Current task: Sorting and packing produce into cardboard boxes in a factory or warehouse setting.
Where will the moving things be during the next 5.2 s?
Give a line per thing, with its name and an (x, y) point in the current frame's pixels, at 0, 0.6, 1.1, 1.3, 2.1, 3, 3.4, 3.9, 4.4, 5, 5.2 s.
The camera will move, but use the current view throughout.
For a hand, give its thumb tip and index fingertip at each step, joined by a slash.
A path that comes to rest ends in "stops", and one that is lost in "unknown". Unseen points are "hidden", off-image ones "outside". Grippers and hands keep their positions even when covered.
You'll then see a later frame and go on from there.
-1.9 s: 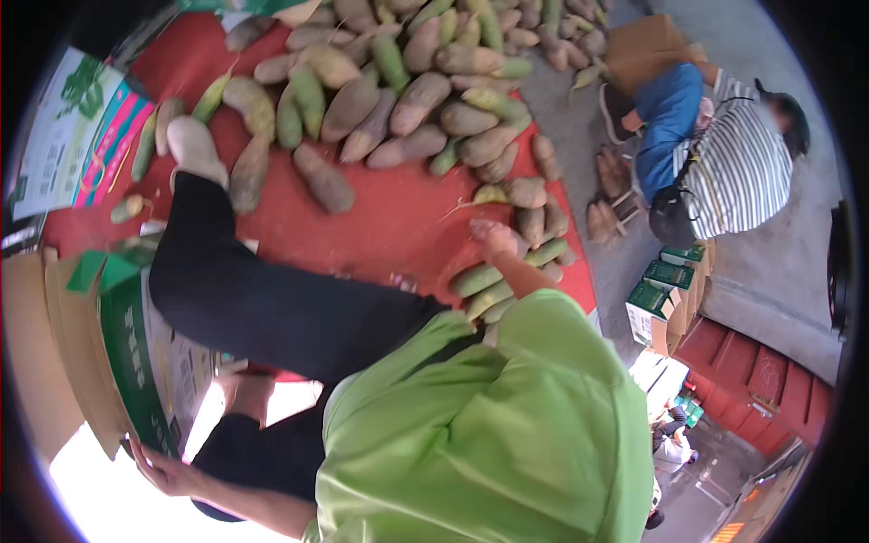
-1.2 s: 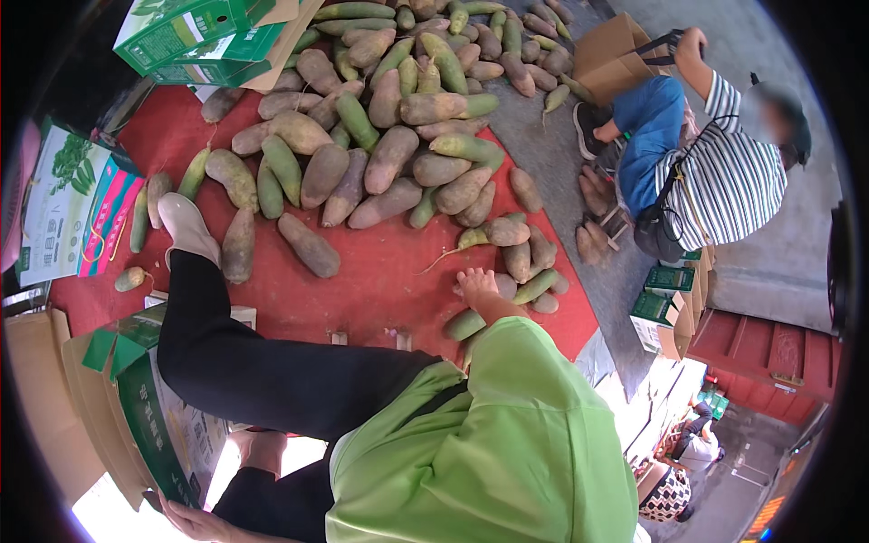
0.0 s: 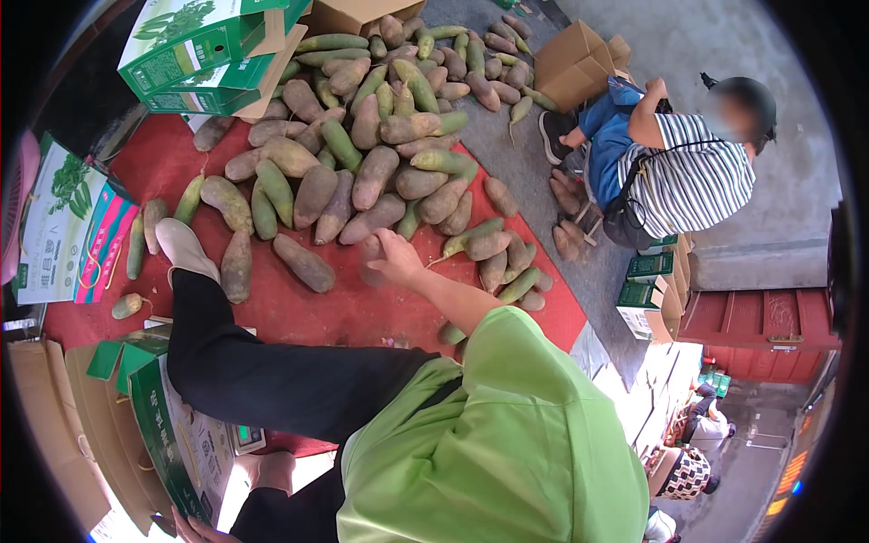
green and white cardboard radish box: (156, 428) (160, 426) (160, 431) (144, 434) (138, 468) (160, 432) (157, 436) (155, 433) (151, 432) (144, 470) (146, 472)
purple-brown radish: (372, 261) (333, 250) (329, 261) (315, 233) (130, 478) hidden hidden hidden hidden (166, 455) (166, 455)
thick green radish: (454, 333) (454, 333) (454, 333) (454, 333) (454, 333) (454, 333) (454, 333) (473, 319) (413, 286) (289, 215) (131, 207)
left hand: (184, 516)/(172, 508) (186, 513)/(173, 504) (195, 516)/(180, 508) (205, 507)/(183, 501) (213, 500)/(184, 496) (185, 514)/(172, 506) (181, 518)/(169, 508) (185, 520)/(172, 512) (201, 510)/(184, 504) (218, 504)/(196, 508) (215, 504)/(198, 510)
right hand: (373, 266)/(375, 236) (333, 266)/(335, 231) (341, 252)/(349, 226) (319, 233)/(325, 205) (139, 471)/(122, 465) (400, 261)/(396, 250) (472, 333)/(460, 313) (467, 353)/(448, 342) (453, 312)/(443, 298) (306, 208)/(288, 174) (130, 206)/(106, 144)

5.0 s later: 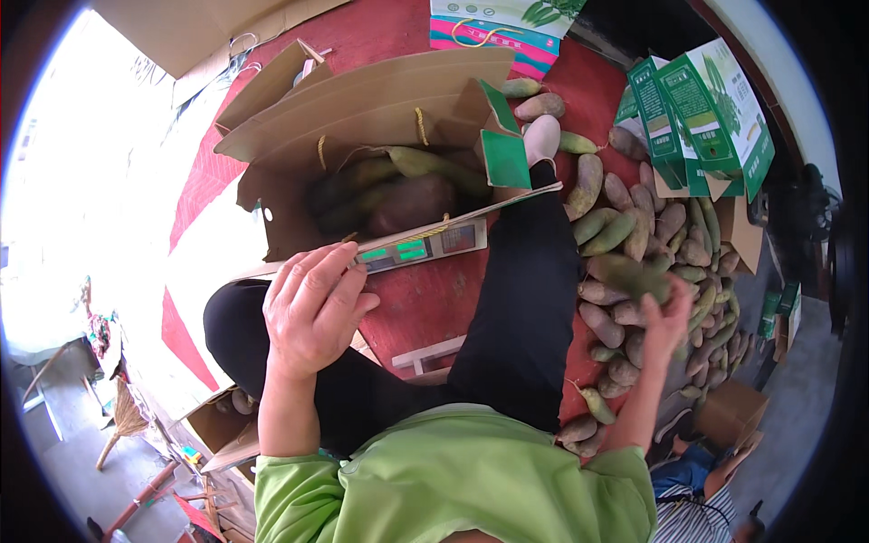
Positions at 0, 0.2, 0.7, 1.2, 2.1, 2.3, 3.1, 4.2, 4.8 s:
green and white cardboard radish box: (380, 170) (379, 174) (370, 180) (385, 206) (410, 192) (408, 186) (413, 213) (409, 191) (403, 197)
thick green radish: (627, 276) (695, 189) (371, 180) stops
purple-brown radish: hidden hidden hidden hidden (541, 422) (543, 421) hidden hidden (573, 338)
left hand: (375, 297)/(358, 268) (375, 294)/(356, 271) (372, 281)/(355, 264) (357, 266)/(346, 248) (294, 226)/(298, 208) (285, 230)/(293, 213) (322, 236)/(324, 218) (322, 243)/(324, 227) (351, 263)/(344, 244)
right hand: (648, 299)/(670, 277) (731, 232)/(760, 204) (450, 150)/(447, 82) (591, 312)/(591, 298) (549, 414)/(553, 409) (549, 412)/(557, 404) (541, 414)/(553, 402) (534, 393)/(553, 380) (562, 344)/(585, 329)

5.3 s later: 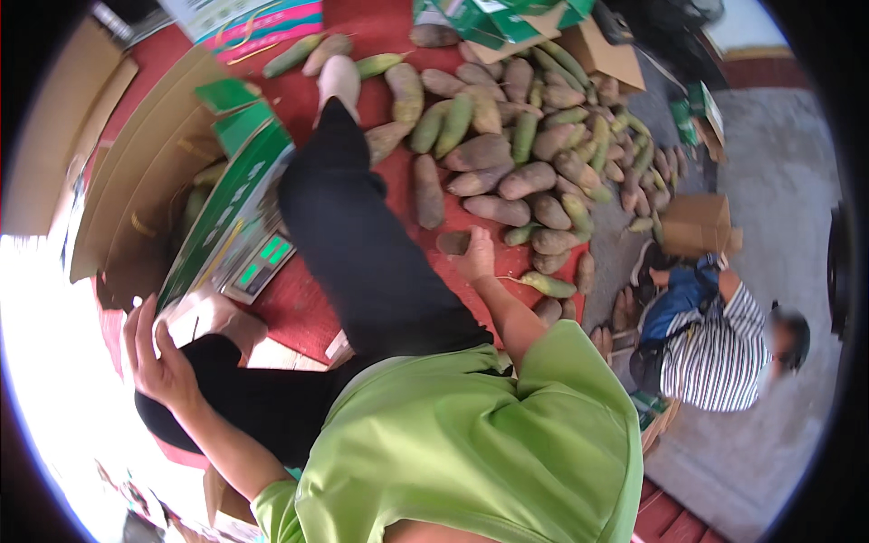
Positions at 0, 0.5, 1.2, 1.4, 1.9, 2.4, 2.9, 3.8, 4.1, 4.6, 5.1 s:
green and white cardboard radish box: (197, 204) (195, 215) (199, 203) (199, 202) (195, 205) (197, 204) (194, 207) (170, 217) (162, 223) (161, 230) (178, 227)
purple-brown radish: (455, 243) (444, 240) (443, 237) (443, 237) (444, 235) (443, 235) (445, 235) (467, 132) (330, 62) (188, 178) (188, 178)
left hand: (153, 317)/(148, 300) (138, 319)/(133, 299) (135, 302)/(131, 280) (135, 299)/(131, 278) (133, 305)/(129, 284) (134, 307)/(130, 286) (138, 311)/(134, 292) (165, 308)/(150, 296) (152, 309)/(141, 303) (145, 308)/(137, 303) (144, 304)/(138, 299)
right hand: (452, 255)/(469, 228) (442, 254)/(460, 225) (442, 253)/(459, 225) (443, 253)/(461, 225) (443, 251)/(459, 224) (443, 250)/(458, 223) (443, 249)/(460, 222) (473, 156)/(507, 116) (364, 92)/outside (178, 148)/(124, 123) (443, 192)/(442, 179)

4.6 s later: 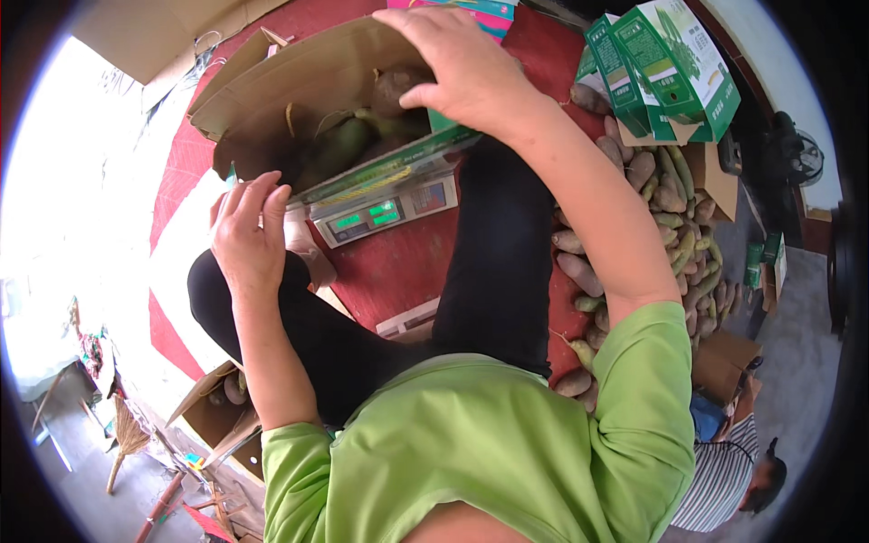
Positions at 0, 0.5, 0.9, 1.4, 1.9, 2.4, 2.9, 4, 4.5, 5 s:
green and white cardboard radish box: (346, 129) (363, 137) (363, 141) (357, 138) (345, 136) (327, 126) (341, 112) (344, 124) (341, 136) (391, 133)
slender green radish: (587, 302) (587, 302) (587, 302) (587, 302) (587, 302) (591, 302) (538, 303) (520, 296) (509, 293) (542, 293)
left hand: (284, 185)/(273, 177) (285, 181)/(277, 173) (263, 179)/(266, 170) (241, 177)/(246, 166) (229, 179)/(235, 166) (217, 175)/(222, 165) (223, 158)/(234, 149) (230, 169)/(236, 156) (212, 210)/(217, 192) (275, 185)/(274, 170)
right hand: (413, 74)/(385, 16) (555, 237)/(558, 226) (525, 320)/(521, 317) (503, 317)/(507, 317) (555, 308)/(570, 303) (562, 296)/(571, 294) (489, 324)/(492, 314) (500, 316)/(523, 306) (491, 313)/(513, 307) (520, 311)/(535, 308)

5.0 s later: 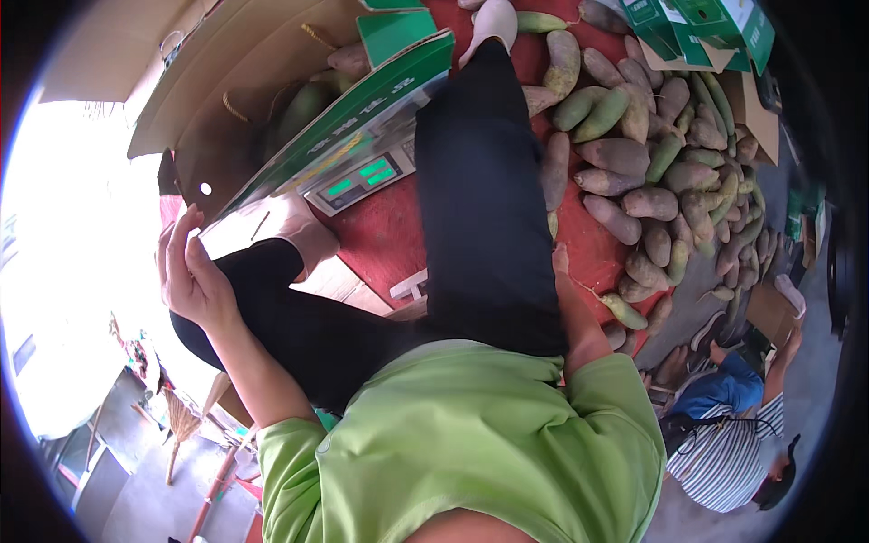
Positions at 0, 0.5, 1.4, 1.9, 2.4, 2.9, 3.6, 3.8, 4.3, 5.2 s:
green and white cardboard radish box: (299, 115) (264, 141) (257, 199) (200, 305) (170, 357) (171, 313) (162, 197) (191, 163) (229, 144) (103, 393)
slender green radish: (553, 227) (548, 230) (564, 211) hidden hidden hidden hidden hidden hidden hidden
left hand: (188, 230)/(189, 210) (177, 256)/(176, 237) (171, 234)/(176, 217) (162, 231)/(163, 216) (157, 230)/(159, 214) (166, 223)/(168, 211) (191, 240)/(180, 231) (228, 242)/(203, 229) (252, 206)/(253, 199) (150, 368)/(152, 369)
right hand: (532, 248)/(548, 241) (535, 247)/(553, 238) (541, 249)/(538, 246) (541, 246)/(540, 244) (558, 247)/(548, 243) (581, 203)/(573, 201) outside outside outside (73, 197)/(71, 191)

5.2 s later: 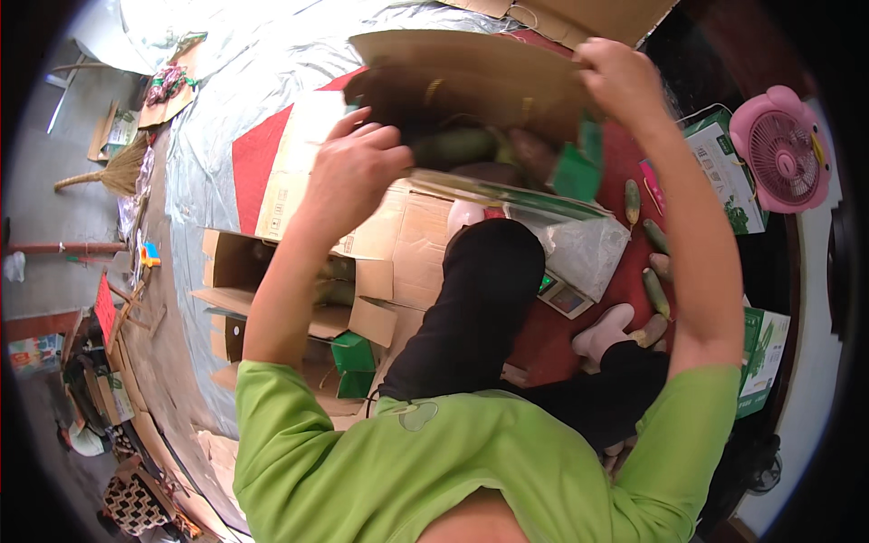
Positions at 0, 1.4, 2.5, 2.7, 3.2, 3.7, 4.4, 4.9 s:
green and white cardboard radish box: (482, 136) (402, 228) stops
green and white cardboard radish box: (760, 356) (760, 356) (759, 364) (762, 368) (770, 386) (768, 368) (663, 237) (660, 245)
left hand: (396, 163)/(396, 168) (604, 266)/(618, 259) (548, 255)/(558, 249) (554, 256)/(564, 250) (570, 260)/(581, 255) (579, 262)/(587, 254) (588, 218)/(625, 171) (598, 239)/(602, 237)
right hand: (586, 70)/(586, 63) (697, 315)/(698, 312) (733, 375)/(731, 365) (738, 377)/(735, 373) (751, 401)/(750, 402) (737, 413)/(745, 408) (678, 312)/(684, 304) (667, 298)/(664, 272)

